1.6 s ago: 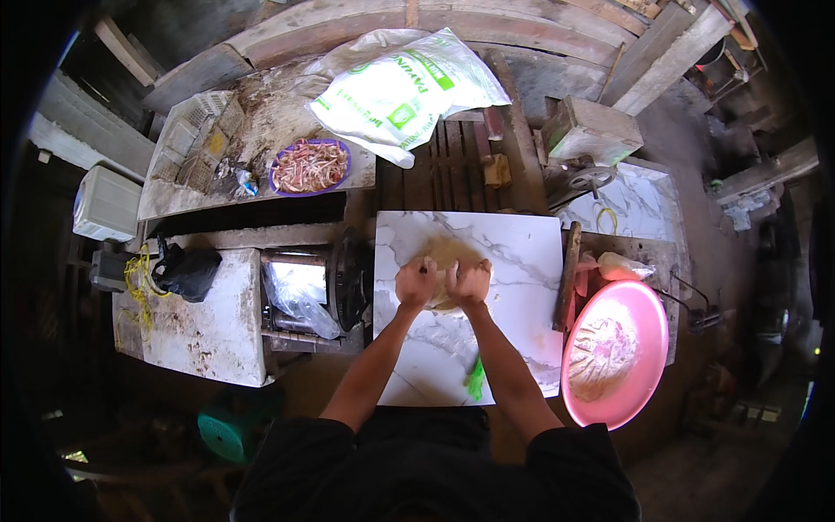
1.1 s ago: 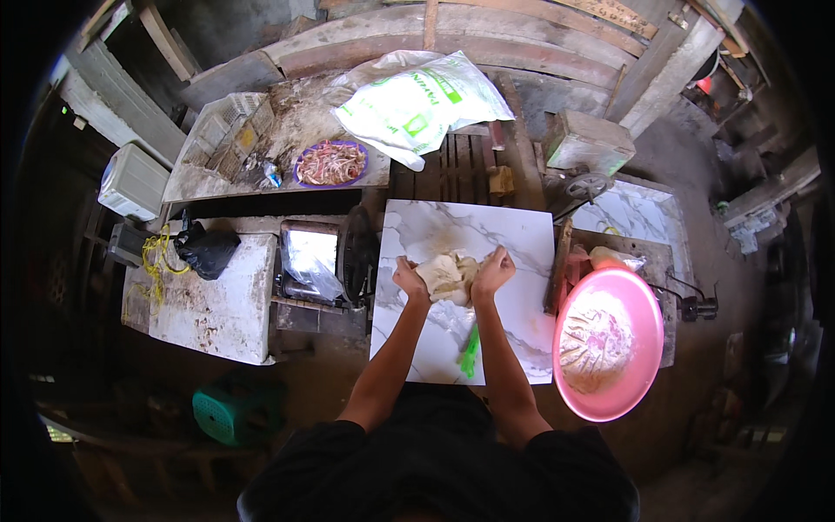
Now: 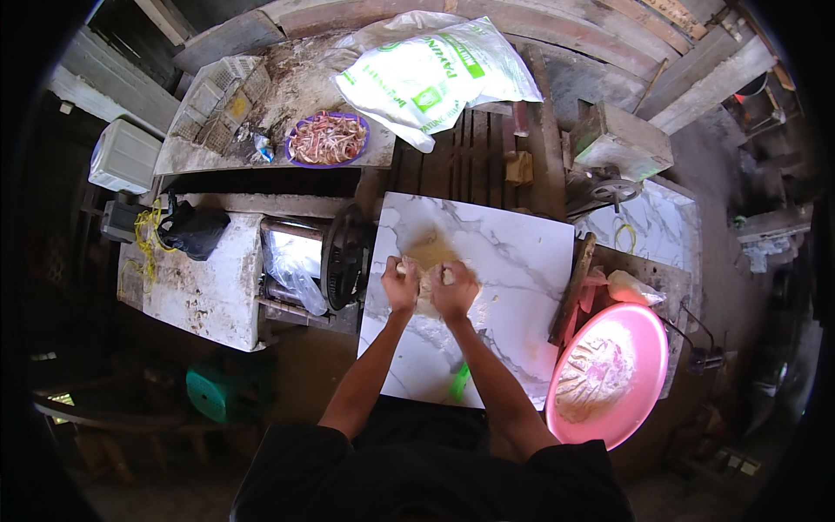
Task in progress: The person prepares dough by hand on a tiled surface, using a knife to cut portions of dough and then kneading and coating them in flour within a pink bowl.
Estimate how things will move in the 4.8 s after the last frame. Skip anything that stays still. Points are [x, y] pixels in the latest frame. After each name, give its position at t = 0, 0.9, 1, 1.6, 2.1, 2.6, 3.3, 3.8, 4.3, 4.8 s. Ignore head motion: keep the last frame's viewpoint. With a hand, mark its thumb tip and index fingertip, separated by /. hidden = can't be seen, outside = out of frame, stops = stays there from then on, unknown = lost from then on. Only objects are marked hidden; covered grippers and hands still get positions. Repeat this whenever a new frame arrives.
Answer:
lump of pale dough: [428, 282] [454, 271] [454, 270] [448, 251] [445, 259] [444, 275] [462, 238] [443, 261] [441, 270] [442, 263]
left hand: [412, 264]/[408, 265] [446, 261]/[441, 269] [446, 264]/[439, 275] [426, 236]/[430, 253] [443, 261]/[435, 244] [436, 257]/[430, 258] [446, 237]/[442, 219] [438, 254]/[434, 247] [423, 263]/[418, 252] [430, 259]/[430, 248]
right hand: [437, 275]/[445, 272] [456, 264]/[460, 256] [459, 265]/[464, 255] [462, 231]/[466, 228] [436, 304]/[443, 251] [433, 293]/[443, 265] [472, 244]/[487, 231] [446, 247]/[451, 250] [439, 237]/[451, 223] [441, 279]/[448, 260]

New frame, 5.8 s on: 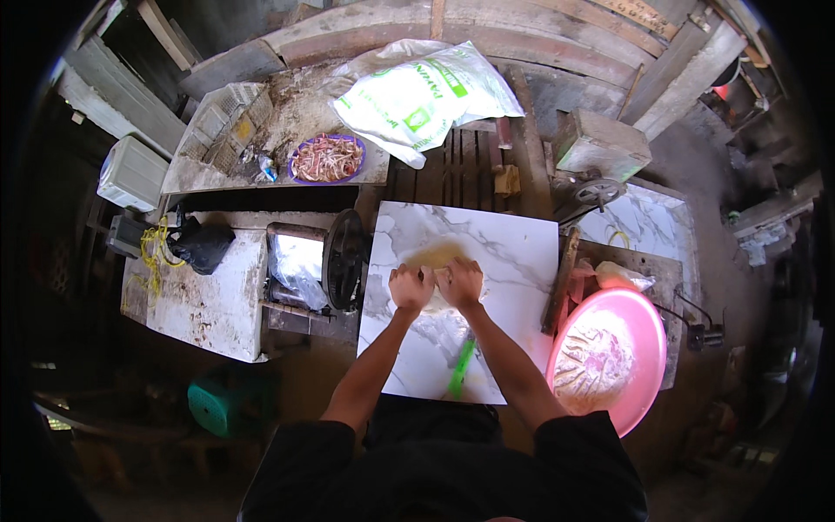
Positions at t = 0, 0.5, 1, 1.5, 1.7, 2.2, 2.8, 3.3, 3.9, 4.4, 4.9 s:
lump of pale dough: [437, 281] [448, 270] [449, 295] [453, 287] [461, 271] [437, 291] [437, 284] [460, 272] [451, 302] [460, 262] [454, 280]
left hand: [426, 274]/[420, 282] [435, 268]/[430, 262] [435, 291]/[430, 288] [436, 274]/[432, 279] [423, 258]/[425, 260] [425, 270]/[425, 271] [420, 266]/[417, 267] [450, 255]/[452, 249] [433, 286]/[436, 286] [442, 241]/[445, 243] [445, 267]/[447, 270]
right hand: [441, 280]/[449, 281] [446, 281]/[453, 274] [451, 290]/[457, 283] [460, 264]/[466, 267] [446, 256]/[455, 262] [438, 268]/[441, 264] [452, 260]/[454, 268] [475, 246]/[471, 254] [452, 288]/[456, 286] [466, 247]/[470, 251] [456, 277]/[463, 273]

